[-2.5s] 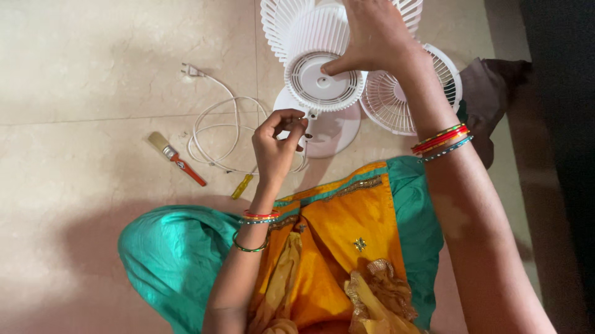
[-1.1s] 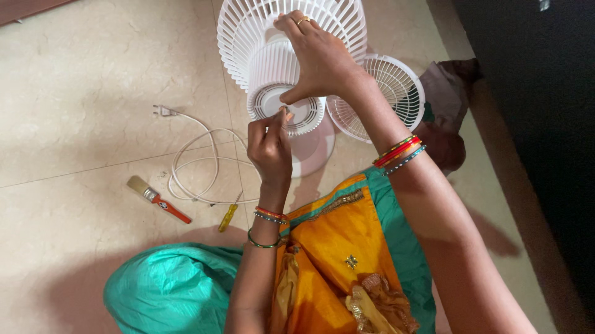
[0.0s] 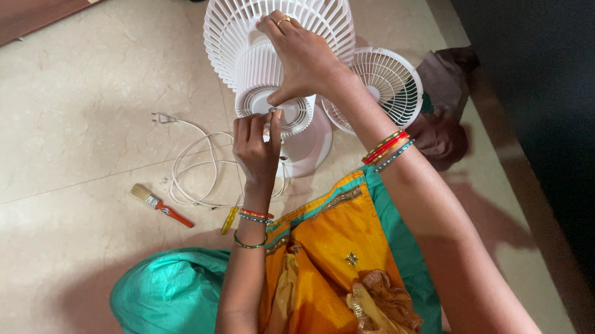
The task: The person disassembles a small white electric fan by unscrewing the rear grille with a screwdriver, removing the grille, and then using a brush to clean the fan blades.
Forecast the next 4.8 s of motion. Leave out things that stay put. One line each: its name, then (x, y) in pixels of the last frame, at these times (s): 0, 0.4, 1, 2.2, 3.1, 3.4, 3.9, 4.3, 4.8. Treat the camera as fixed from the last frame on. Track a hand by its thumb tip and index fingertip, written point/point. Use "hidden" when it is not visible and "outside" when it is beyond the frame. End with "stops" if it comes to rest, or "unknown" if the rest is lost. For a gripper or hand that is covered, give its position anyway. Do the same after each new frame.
left hand: (278, 114)/(269, 117) (274, 116)/(271, 112) (275, 116)/(268, 113) (277, 116)/(270, 113) (276, 115)/(268, 114) (275, 116)/(269, 111) (275, 115)/(267, 113) (275, 113)/(266, 112) (258, 129)/(257, 126)

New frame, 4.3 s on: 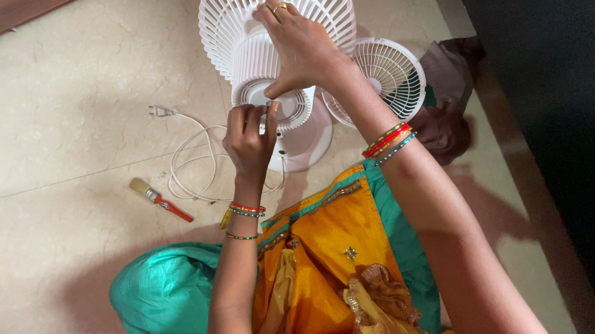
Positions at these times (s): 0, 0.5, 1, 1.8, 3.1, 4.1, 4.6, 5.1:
yellow-handled screwdriver: (226, 217) (230, 212) (232, 209) (246, 194) (261, 147) (264, 146) (264, 141) (263, 136)
left hand: (274, 106)/(265, 106) (256, 122)/(255, 120) (240, 219)/(230, 217) (243, 207)/(241, 203) (272, 161)/(259, 139) (272, 161)/(263, 137) (270, 159)/(264, 133) (270, 145)/(261, 127)
right hand: (269, 92)/(261, 9) (273, 93)/(266, 10) (277, 93)/(272, 25) (277, 90)/(268, 14) stops

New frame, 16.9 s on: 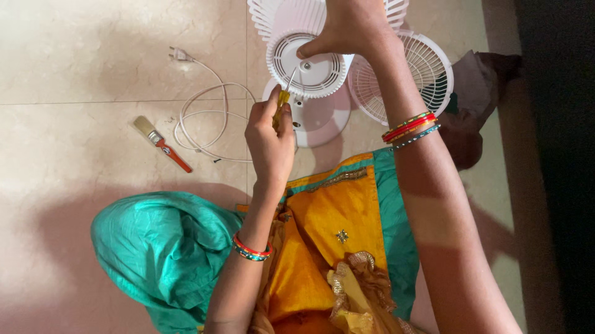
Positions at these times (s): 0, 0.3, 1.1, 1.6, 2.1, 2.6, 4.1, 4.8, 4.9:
yellow-handled screwdriver: (283, 100) (286, 109) (281, 105) (286, 77) (299, 72) (297, 75) (318, 110) (312, 99) (314, 98)
left hand: (286, 109)/(278, 86) (291, 112)/(285, 90) (288, 105)/(280, 86) (344, 80)/(278, 62) (353, 72)/(296, 58) (353, 72)/(297, 61) (327, 106)/(319, 91) (313, 105)/(308, 85) (313, 103)/(310, 83)

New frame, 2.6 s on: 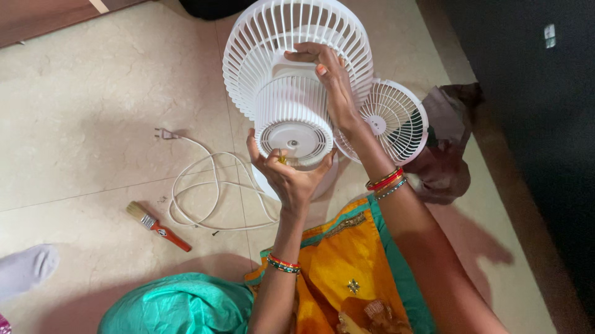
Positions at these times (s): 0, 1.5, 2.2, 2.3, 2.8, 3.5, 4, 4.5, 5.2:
yellow-handled screwdriver: (282, 160) (307, 189) (300, 178) (302, 177) (304, 169) (313, 176) (303, 176) (305, 178) (313, 175)
small metal screw: (293, 143) (293, 143) (293, 143) (293, 143) (306, 144) (309, 146) stops
left hand: (334, 148)/(280, 148) (315, 184)/(305, 172) (301, 183)/(293, 166) (301, 181)/(295, 164) (307, 177)/(297, 160) (314, 179)/(308, 160) (306, 179)/(298, 163) (310, 179)/(302, 165) (318, 176)/(310, 165)
right hand: (320, 66)/(298, 47) (281, 104)/(278, 49) (280, 107)/(280, 67) stops

